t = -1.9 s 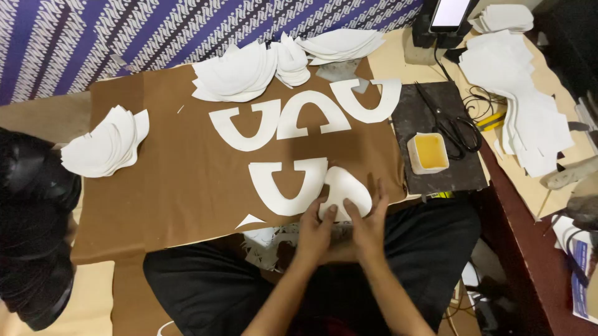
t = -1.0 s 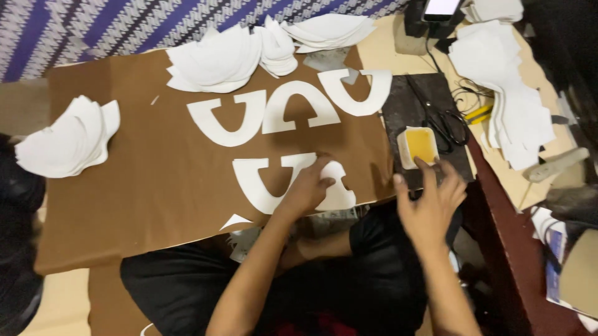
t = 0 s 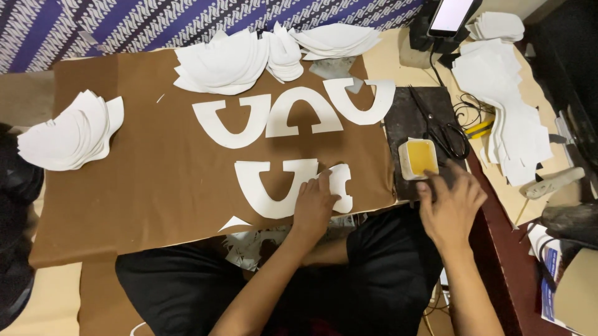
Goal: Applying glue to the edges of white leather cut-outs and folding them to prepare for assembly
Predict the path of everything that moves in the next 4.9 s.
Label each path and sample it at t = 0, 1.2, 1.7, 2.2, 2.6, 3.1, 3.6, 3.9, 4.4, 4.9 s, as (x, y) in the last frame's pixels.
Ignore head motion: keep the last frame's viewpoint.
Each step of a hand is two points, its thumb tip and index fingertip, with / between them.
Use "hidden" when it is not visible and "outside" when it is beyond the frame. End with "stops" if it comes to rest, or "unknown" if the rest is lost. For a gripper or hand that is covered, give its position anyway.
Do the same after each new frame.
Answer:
notched white leather cut-out: hidden (313, 211) (315, 211) (305, 207) (308, 209) (319, 262) (312, 277) (314, 266) (313, 239) (303, 228)
left hand: (338, 199)/(328, 174) (329, 231)/(325, 210) (327, 234)/(324, 213) (322, 220)/(320, 203) (308, 214)/(316, 192) (332, 243)/(317, 254) (327, 257)/(331, 248) (331, 243)/(328, 243) (306, 214)/(313, 214) (290, 205)/(300, 199)
right hand: (419, 185)/(426, 176) (361, 239)/(349, 225) (364, 234)/(351, 222) (365, 237)/(348, 223) (342, 230)/(370, 187) (344, 253)/(355, 206) (356, 244)/(338, 233) (354, 247)/(338, 233) (354, 243)/(336, 229) (353, 238)/(334, 225)

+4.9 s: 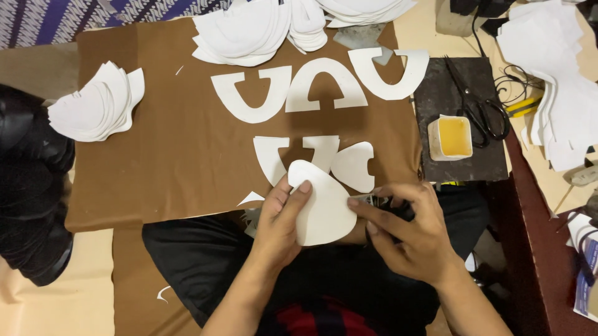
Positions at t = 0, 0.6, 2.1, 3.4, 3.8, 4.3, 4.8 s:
notched white leather cut-out: (320, 205) (317, 194) (330, 218) (332, 245) (328, 228) (326, 215) (340, 248)
left hand: (308, 182)/(317, 176) (294, 192)/(299, 178) (328, 198)/(327, 195) (347, 220)/(349, 218) (339, 206)/(342, 204) (330, 190)/(333, 188) (333, 241)/(341, 218)
right hand: (372, 218)/(353, 204) (335, 227)/(393, 178) (463, 152)/(465, 141) (363, 219)/(350, 217) (362, 218)/(353, 220) (370, 224)/(361, 228) (375, 221)/(365, 231)

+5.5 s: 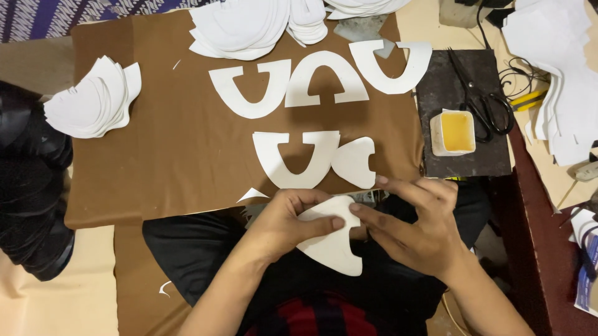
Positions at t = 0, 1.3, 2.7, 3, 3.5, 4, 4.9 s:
notched white leather cut-out: (330, 237) (254, 88) stops
notched white leather cut-out: hidden hidden (357, 156) (319, 149) (328, 182) (328, 187) (325, 188)
left hand: (343, 222)/(347, 211) (234, 70)/(239, 78) (356, 171)/(349, 153) (330, 158)/(323, 140) (349, 198)/(340, 179) (348, 207)/(344, 191) (341, 208)/(338, 177)
right hand: (357, 220)/(353, 208) (406, 200)/(405, 187) (456, 167)/(466, 160) (463, 168)/(475, 174) (383, 219)/(373, 202) (380, 219)/(367, 205) (388, 221)/(370, 208)

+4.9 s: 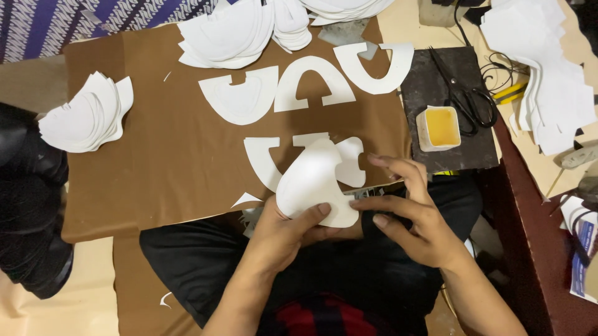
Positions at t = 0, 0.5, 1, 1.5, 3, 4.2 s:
notched white leather cut-out: (313, 187) (300, 184) (330, 238) (323, 256) (319, 210) (322, 248)
left hand: (328, 205)/(325, 176) (307, 191)/(301, 164) (319, 227)/(313, 175) (337, 231)/(311, 242) (305, 183)/(319, 175) (333, 221)/(335, 222)
right hand: (374, 215)/(356, 203) (372, 218)/(368, 186) (356, 225)/(370, 164) (358, 222)/(345, 206) (367, 220)/(349, 205) (363, 217)/(350, 204)

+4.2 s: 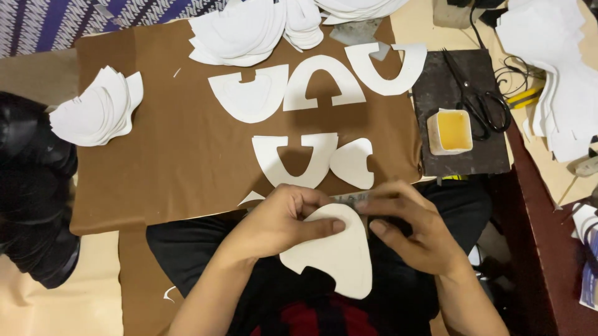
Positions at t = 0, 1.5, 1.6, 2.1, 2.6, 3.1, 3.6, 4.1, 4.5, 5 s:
notched white leather cut-out: (333, 252) (330, 226) (336, 232) (328, 253) (328, 239) (326, 228) (328, 203) (327, 125) (314, 77) (318, 80)
left hand: (345, 225)/(346, 225) (324, 196)/(317, 198) (319, 209)/(321, 198) (350, 244)/(346, 238) (344, 222)/(349, 208) (338, 206)/(340, 203) (315, 181)/(316, 182) (282, 161)/(267, 157) (273, 196)/(268, 187) (343, 176)/(339, 164)
right hand: (375, 221)/(362, 208) (380, 234)/(375, 229) (379, 225)/(378, 227) (359, 217)/(359, 224) (364, 210)/(353, 208) (369, 219)/(363, 223) (422, 195)/(436, 167) (335, 137)/(363, 105) (324, 80)/(343, 54) (431, 139)/(450, 122)

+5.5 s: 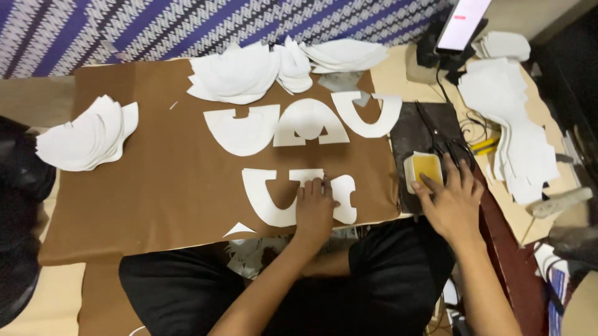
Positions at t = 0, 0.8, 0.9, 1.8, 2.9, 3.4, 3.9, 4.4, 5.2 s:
notched white leather cut-out: hidden (293, 183) (286, 183) (294, 234) (285, 227) (316, 265) (311, 260) (312, 239) (300, 219)
left hand: (337, 203)/(326, 181) (291, 186)/(286, 175) (292, 191)/(282, 170) (306, 250)/(310, 231) (282, 231)/(283, 199) (316, 258)/(317, 213) (331, 244)/(303, 249) (322, 218)/(306, 230) (283, 201)/(296, 194)
right hand: (413, 185)/(421, 181) (426, 204)/(434, 186) (428, 204)/(435, 196) (351, 252)/(334, 244) (345, 258)/(350, 223) (343, 252)/(355, 211) (345, 229)/(335, 217) (345, 231)/(333, 222) (345, 242)/(331, 226)

